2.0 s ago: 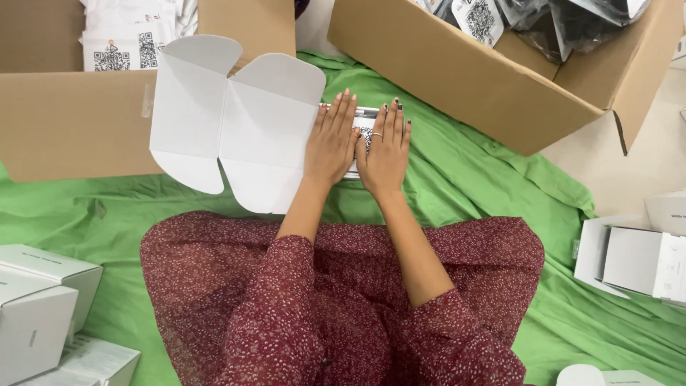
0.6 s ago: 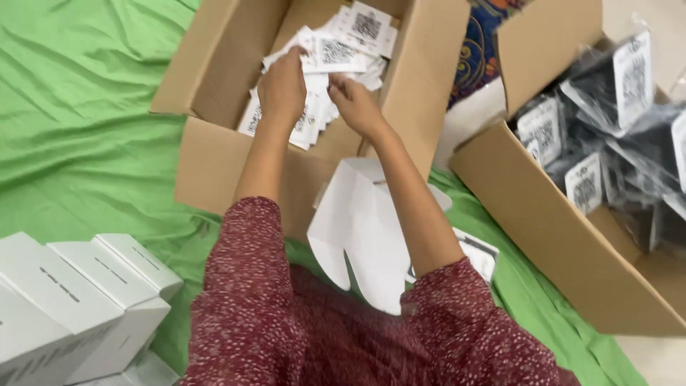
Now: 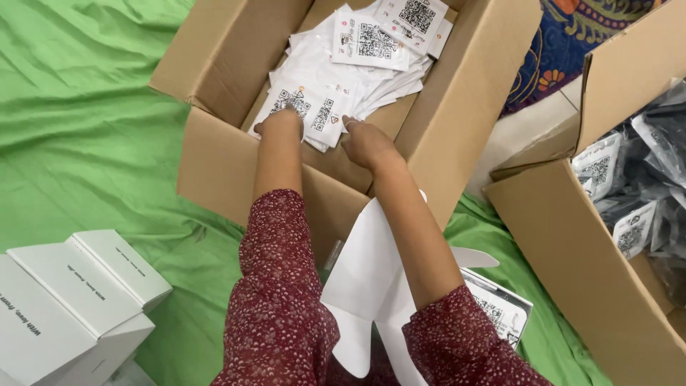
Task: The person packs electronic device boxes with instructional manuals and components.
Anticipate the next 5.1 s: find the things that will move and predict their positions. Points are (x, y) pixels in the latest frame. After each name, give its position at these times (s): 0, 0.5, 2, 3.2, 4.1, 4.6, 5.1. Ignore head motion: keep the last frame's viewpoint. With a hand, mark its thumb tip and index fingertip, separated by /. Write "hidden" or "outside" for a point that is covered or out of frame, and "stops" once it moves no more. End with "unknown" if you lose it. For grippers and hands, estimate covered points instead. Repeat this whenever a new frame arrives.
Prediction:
white JioVoiceBox product box: (491, 309) (491, 309) (491, 309) (517, 297) (538, 290) (501, 285) (522, 290)
white QR code leaflet packet: (327, 116) (353, 147) (602, 354) (580, 361) hidden hidden hidden
left hand: (305, 130)/(276, 107) (321, 129)/(322, 116) (503, 306)/(538, 299) (399, 221)/(379, 189) (564, 285)/(519, 226) (503, 309)/(477, 263) (515, 296)/(498, 258)
right hand: (348, 141)/(347, 113) (361, 159)/(360, 150) (578, 349)/(573, 329) (508, 339)/(527, 314) (539, 362)/(547, 328) (560, 311)/(532, 278) (572, 332)/(539, 285)

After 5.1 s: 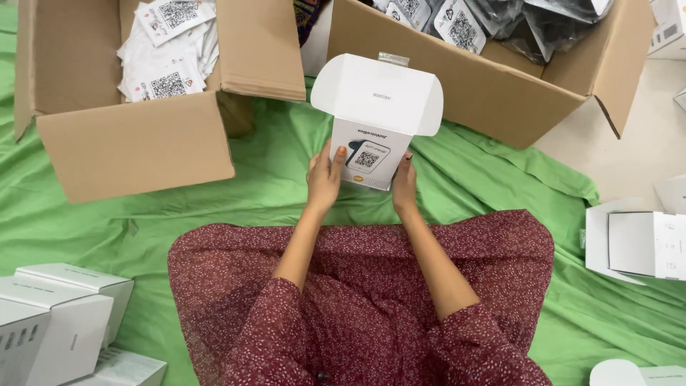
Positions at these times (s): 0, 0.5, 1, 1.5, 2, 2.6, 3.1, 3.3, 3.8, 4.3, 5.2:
white JioVoiceBox product box: (370, 151) (376, 153) (371, 136) (367, 143) (364, 152) (371, 152) (372, 153) (372, 153) (372, 152) (368, 154) (363, 157)
left hand: (342, 151)/(334, 137) (356, 165)/(339, 141) (349, 139)/(334, 120) (348, 147)/(322, 120) (299, 138)/(301, 118) (329, 155)/(335, 114) (333, 153)/(335, 113) (332, 155)/(333, 114) (342, 158)/(334, 125) (333, 129)/(332, 120) (355, 124)/(353, 119)
right hand: (411, 157)/(393, 144) (408, 149)/(396, 144) (397, 135)/(404, 121) (390, 136)/(403, 115) (426, 129)/(409, 124) (443, 139)/(394, 110) (437, 147)/(394, 124) (434, 152)/(392, 123) (420, 145)/(395, 124) (407, 130)/(395, 122) (381, 141)/(366, 121)

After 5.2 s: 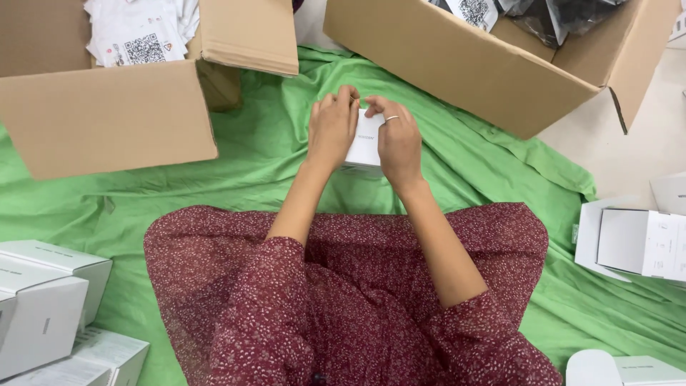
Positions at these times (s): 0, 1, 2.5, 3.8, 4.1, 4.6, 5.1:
white JioVoiceBox product box: (364, 139) (370, 132) (367, 128) (369, 128) (369, 129) (368, 123) (355, 127)
left hand: (358, 104)/(355, 97) (368, 100)/(363, 105) (356, 88)/(349, 98) (371, 98)/(366, 99) (353, 90)/(341, 96) (371, 149)/(354, 96) (309, 107)/(308, 134)
right hand: (386, 124)/(371, 101) (389, 107)/(386, 101) (391, 96)/(398, 79) (382, 95)/(380, 83) (404, 96)/(399, 90) (404, 111)/(401, 99) (390, 110)/(409, 100)

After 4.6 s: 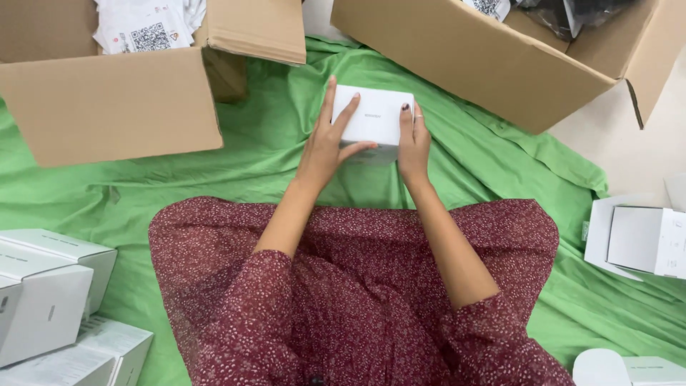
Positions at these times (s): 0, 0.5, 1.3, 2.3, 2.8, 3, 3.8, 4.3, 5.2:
white JioVoiceBox product box: (372, 121) (359, 125) (369, 105) outside outside outside outside outside outside
left hand: (376, 148)/(359, 94) (312, 105)/(311, 132) (339, 112)/(325, 95) outside outside outside outside outside outside
right hand: (408, 110)/(406, 97) (394, 108)/(414, 98) (411, 107)/(404, 101) outside outside outside outside/(175, 356) outside/(154, 358) (143, 383)/(136, 359)

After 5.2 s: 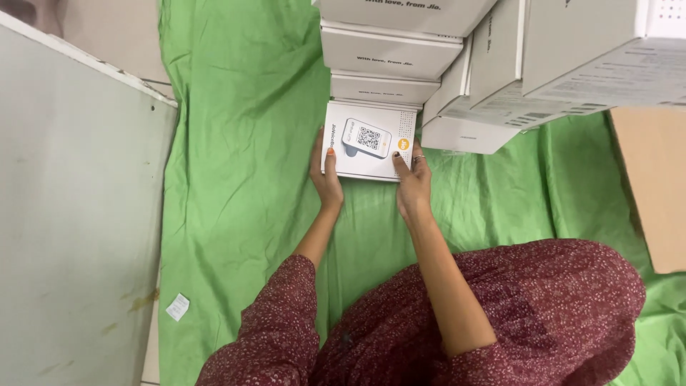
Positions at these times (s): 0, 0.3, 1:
white JioVoiceBox product box: (369, 140) (367, 138) (411, 99)
left hand: (330, 149)/(324, 129) (330, 148)/(324, 128) (446, 135)/(434, 85)
right hand: (396, 155)/(407, 137) (396, 154)/(406, 137) (500, 135)/(513, 99)

